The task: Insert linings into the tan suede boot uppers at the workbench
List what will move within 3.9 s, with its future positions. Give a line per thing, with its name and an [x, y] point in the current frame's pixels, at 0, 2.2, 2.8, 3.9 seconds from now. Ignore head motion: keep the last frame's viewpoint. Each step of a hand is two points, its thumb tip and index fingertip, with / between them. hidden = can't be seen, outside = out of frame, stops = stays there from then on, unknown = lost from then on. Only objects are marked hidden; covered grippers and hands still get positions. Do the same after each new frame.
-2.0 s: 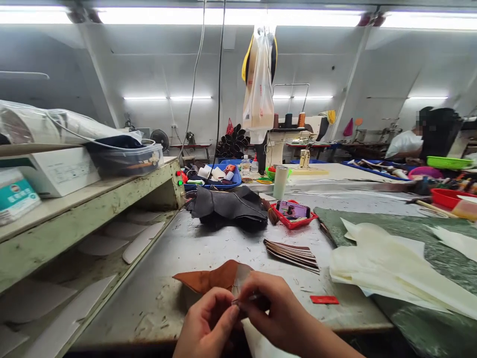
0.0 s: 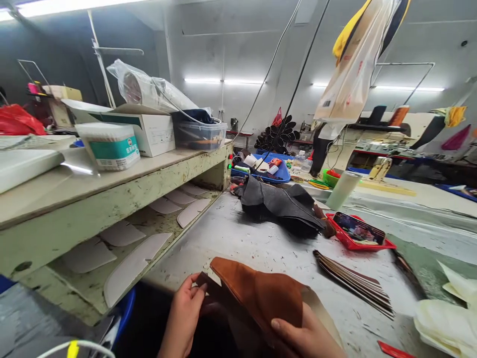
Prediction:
tan suede boot upper: [261, 298] [264, 306] [273, 303] [275, 298]
narrow brown leather strip: [222, 296] [230, 309] [246, 311] [247, 304]
left hand: [212, 280]/[206, 274] [217, 273]/[213, 272] [252, 293]/[255, 295] [281, 313]/[275, 301]
right hand: [274, 316]/[269, 293] [274, 324]/[263, 296] [278, 324]/[266, 291] [283, 325]/[271, 314]

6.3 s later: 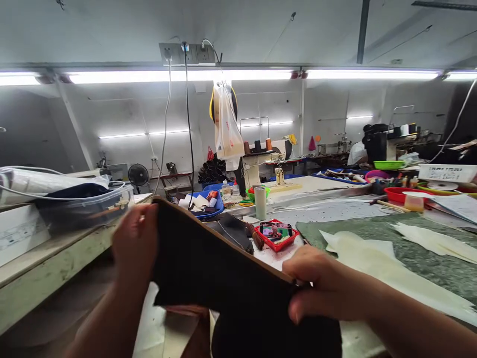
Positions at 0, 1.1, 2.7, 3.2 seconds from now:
black boot lining: [235, 288] [265, 302] [244, 274] [227, 258]
right hand: [277, 303]/[295, 297] [277, 241]/[276, 236] unknown

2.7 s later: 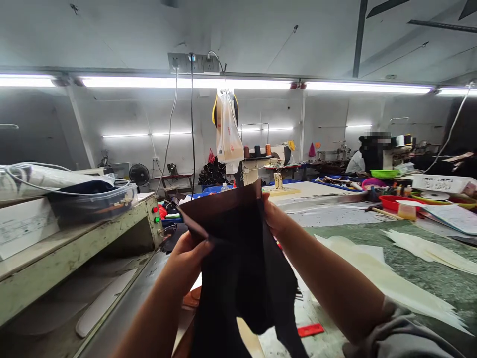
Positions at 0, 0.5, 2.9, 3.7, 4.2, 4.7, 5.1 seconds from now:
tan suede boot upper: [192, 303] hidden [210, 307] [203, 329] outside outside outside
black boot lining: [238, 264] [224, 251] [193, 340] [200, 318] [202, 299] [188, 296] [187, 292]
left hand: [219, 230]/[215, 226] [221, 230]/[204, 215] [202, 326]/[195, 352] [196, 337]/[192, 343] [192, 328]/[193, 338] [191, 324]/[191, 323] [193, 323]/[193, 325]

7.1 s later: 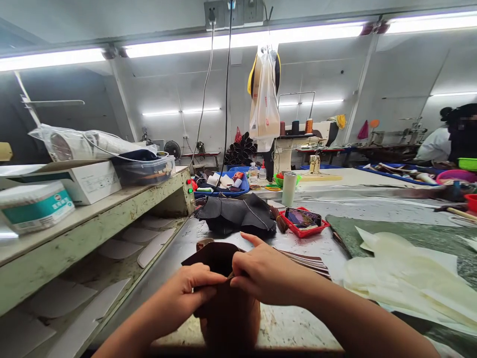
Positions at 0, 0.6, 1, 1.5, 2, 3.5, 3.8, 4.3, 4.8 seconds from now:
tan suede boot upper: [231, 318] [229, 333] [232, 335] [232, 345] [241, 343] [260, 332] [264, 330] [263, 316] [269, 315]
black boot lining: [216, 258] [208, 267] [209, 270] [216, 264] [216, 279] [242, 280] [240, 268] [236, 252] hidden
left hand: [216, 289]/[230, 294] [203, 306]/[211, 325] [205, 313]/[202, 337] [214, 308]/[213, 323] [194, 332]/[205, 330] [218, 297]/[221, 307] [218, 299]/[237, 308] [232, 269]/[233, 277] [236, 264]/[250, 269]
right hand: [232, 283]/[236, 281] [222, 303]/[231, 294] [228, 316]/[235, 301] [224, 301]/[232, 300] [226, 311]/[239, 300] [254, 292]/[268, 282] [250, 285]/[261, 282] [254, 276]/[265, 269] [251, 262]/[261, 263]

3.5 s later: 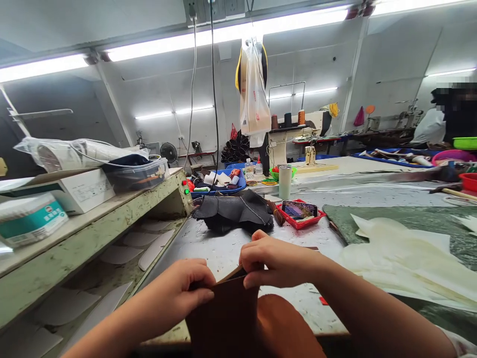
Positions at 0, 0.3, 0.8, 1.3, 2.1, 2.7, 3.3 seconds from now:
tan suede boot upper: [250, 323] [254, 321] [253, 308] [259, 307] [264, 298] [263, 293] [267, 293]
black boot lining: [233, 275] [230, 265] [226, 249] hidden hidden hidden hidden
left hand: [209, 294]/[213, 303] [209, 295]/[228, 303] [223, 266]/[225, 273] [228, 261]/[242, 264] [239, 254]/[245, 255] [243, 252]/[242, 257] [239, 248]/[240, 262]
right hand: [244, 286]/[258, 276] [240, 280]/[251, 277] [244, 271]/[254, 264] [242, 257]/[251, 258] [250, 247]/[258, 252] [245, 255]/[253, 250] [243, 249]/[247, 250]

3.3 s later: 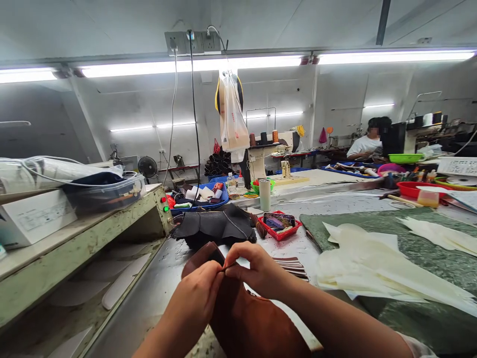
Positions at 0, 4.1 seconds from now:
tan suede boot upper: [250, 320] [193, 291]
left hand: [221, 272]/[222, 288] [162, 272]/[156, 268]
right hand: [225, 273]/[228, 274] outside/[221, 331]

